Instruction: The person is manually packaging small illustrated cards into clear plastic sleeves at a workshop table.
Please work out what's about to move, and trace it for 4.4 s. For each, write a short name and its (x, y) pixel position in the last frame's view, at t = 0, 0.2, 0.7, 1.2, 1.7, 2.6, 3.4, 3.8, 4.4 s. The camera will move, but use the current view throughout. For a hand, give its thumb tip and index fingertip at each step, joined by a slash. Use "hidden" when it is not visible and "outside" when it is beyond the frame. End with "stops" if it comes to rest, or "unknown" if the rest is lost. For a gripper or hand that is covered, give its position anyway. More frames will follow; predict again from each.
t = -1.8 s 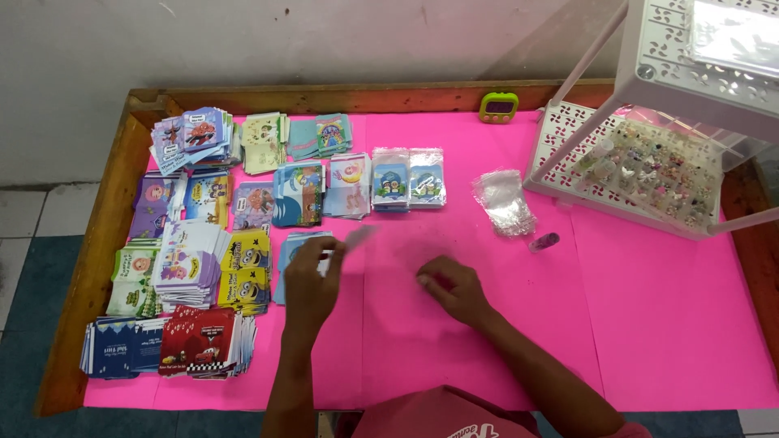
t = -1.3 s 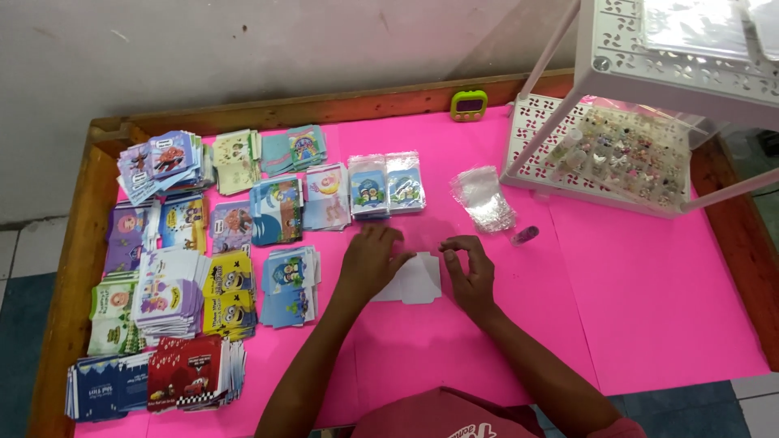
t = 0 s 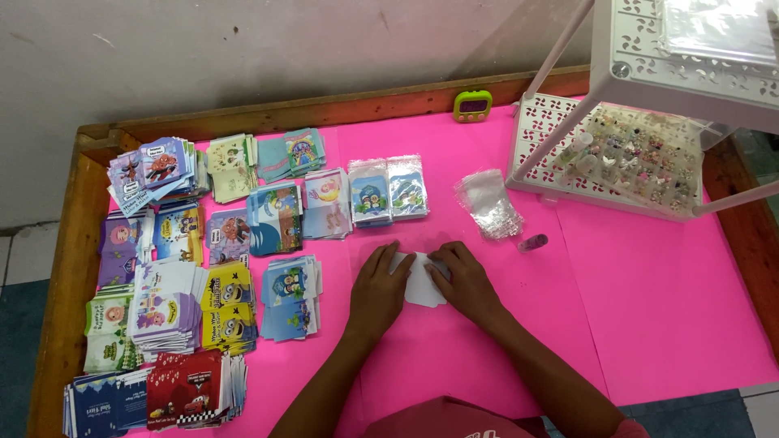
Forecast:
illustrated die-cut card with white back: (416, 279) (415, 279) (418, 277) (430, 280) (433, 272) (429, 269) (428, 270) stops
small purple glue stick: (533, 243) (533, 243) (533, 243) (533, 243) (535, 244) (475, 285) (469, 289) (450, 262) (458, 267)
left hand: (406, 271)/(411, 254) (406, 266)/(408, 252) (416, 277)/(415, 262) (424, 282)/(429, 264) (429, 286)/(433, 264) (429, 290)/(434, 275) (429, 292)/(438, 283) stops
right hand: (432, 267)/(432, 256) (429, 269)/(435, 264) (437, 273)/(433, 265) (459, 286)/(463, 276) (521, 242)/(582, 229) (462, 285)/(470, 275) (454, 290)/(461, 281) (440, 260)/(446, 255) (446, 267)/(454, 261)

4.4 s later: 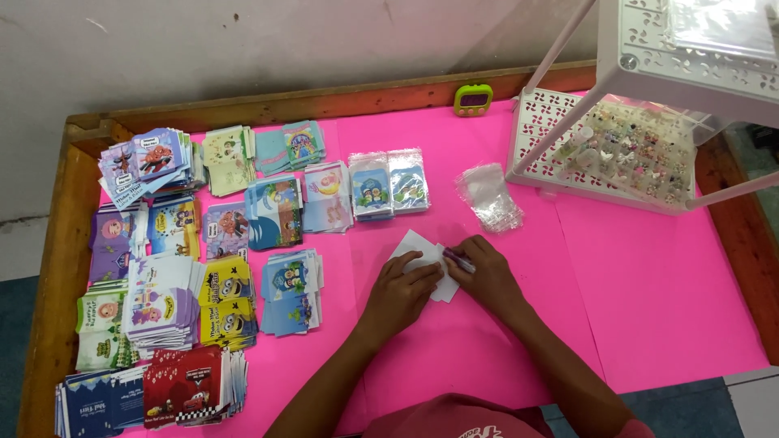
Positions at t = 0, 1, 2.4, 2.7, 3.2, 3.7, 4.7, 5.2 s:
small purple glue stick: (459, 260) (470, 278) (461, 293) (465, 285) (470, 283) (470, 277) (461, 265) (459, 297)
right hand: (448, 261)/(455, 255) (455, 280)/(465, 272) (448, 298)/(453, 288) (454, 286)/(460, 280) (458, 283)/(465, 277) (458, 277)/(465, 270) (452, 267)/(459, 260) (449, 300)/(454, 291)

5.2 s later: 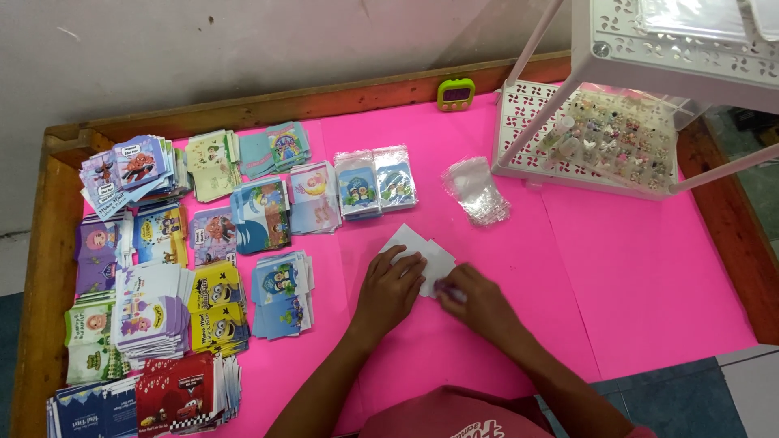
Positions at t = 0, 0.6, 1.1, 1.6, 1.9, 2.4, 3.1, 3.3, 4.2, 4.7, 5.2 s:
small purple glue stick: (450, 291) (456, 276) (443, 254) (440, 252) (454, 281) (461, 277) (442, 249) (441, 250) (443, 297) (451, 285) (449, 259)
right hand: (440, 294)/(444, 286) (443, 278)/(449, 270) (434, 255)/(441, 250) (431, 254)/(438, 246) (444, 281)/(450, 276) (448, 277)/(455, 271) (433, 251)/(440, 245) (433, 251)/(439, 244) (435, 295)/(439, 291) (443, 282)/(448, 277) (439, 261)/(448, 255)

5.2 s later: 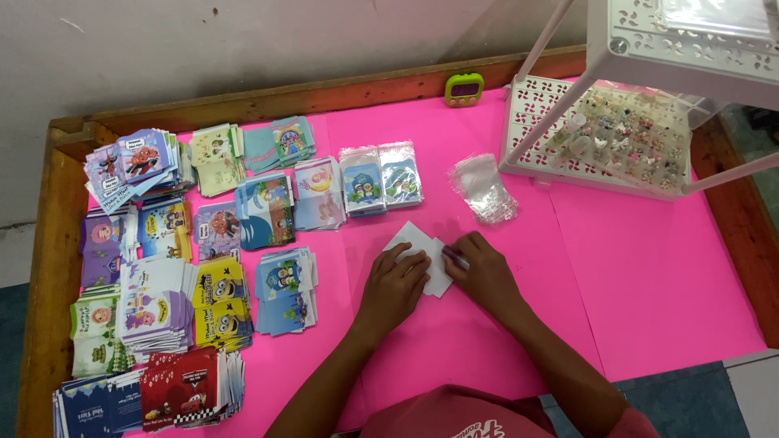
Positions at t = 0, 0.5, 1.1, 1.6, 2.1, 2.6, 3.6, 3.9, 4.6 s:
small purple glue stick: (455, 258) (454, 254) (463, 271) (468, 270) (463, 263) (455, 257) (458, 278) (452, 288) (444, 253)
right hand: (445, 259)/(454, 253) (443, 256)/(450, 249) (455, 274)/(463, 268) (456, 272)/(466, 265) (449, 266)/(459, 258) (444, 258)/(452, 251) (447, 278)/(454, 272) (442, 289)/(449, 284) (435, 255)/(444, 249)

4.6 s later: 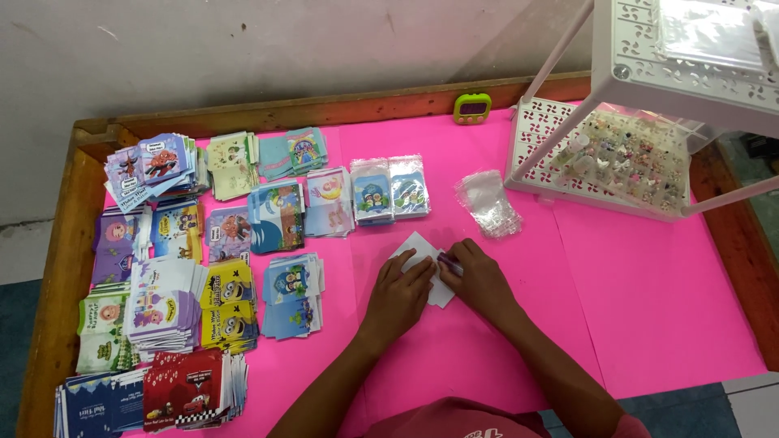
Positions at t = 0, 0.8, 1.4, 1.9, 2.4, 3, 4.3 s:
small purple glue stick: (450, 264) (452, 299) (453, 307) (449, 257) (449, 256) (453, 307) (461, 272)
right hand: (442, 266)/(450, 260) (445, 300)/(449, 296) (441, 308)/(447, 302) (439, 257)/(447, 252) (437, 256)/(446, 252) (442, 310)/(446, 301) (454, 273)/(461, 269)

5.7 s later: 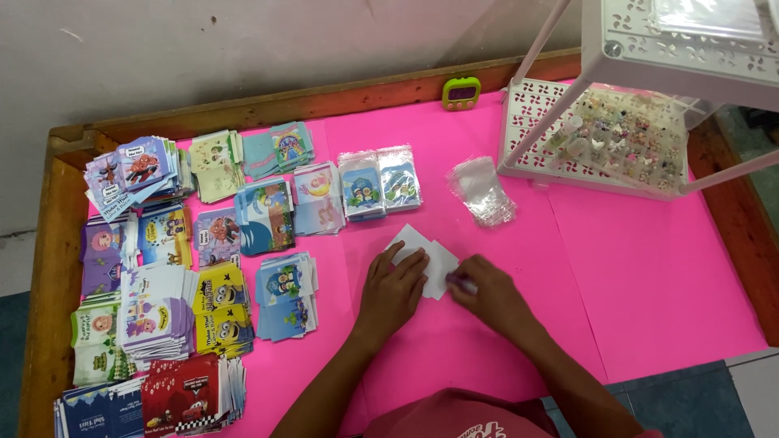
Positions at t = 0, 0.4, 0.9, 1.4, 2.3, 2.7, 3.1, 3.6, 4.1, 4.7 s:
small purple glue stick: (461, 283) (453, 297) (445, 247) (439, 245) (463, 278) (460, 297) (496, 235) (523, 226) stops
left hand: (422, 275)/(427, 261) (422, 276)/(426, 259) (422, 276)/(425, 258) (422, 276)/(426, 258) (423, 275)/(429, 264) (424, 276)/(432, 266) (425, 285)/(442, 276) (438, 300)/(437, 265) (415, 295)/(430, 273) (406, 298)/(429, 270)
right hand: (451, 288)/(457, 278) (443, 301)/(447, 292) (437, 250)/(445, 243) (429, 248)/(436, 242) (453, 281)/(461, 273) (447, 303)/(447, 290) (483, 239)/(494, 224) (511, 229)/(541, 208) (498, 242)/(543, 234) (420, 297)/(435, 308)

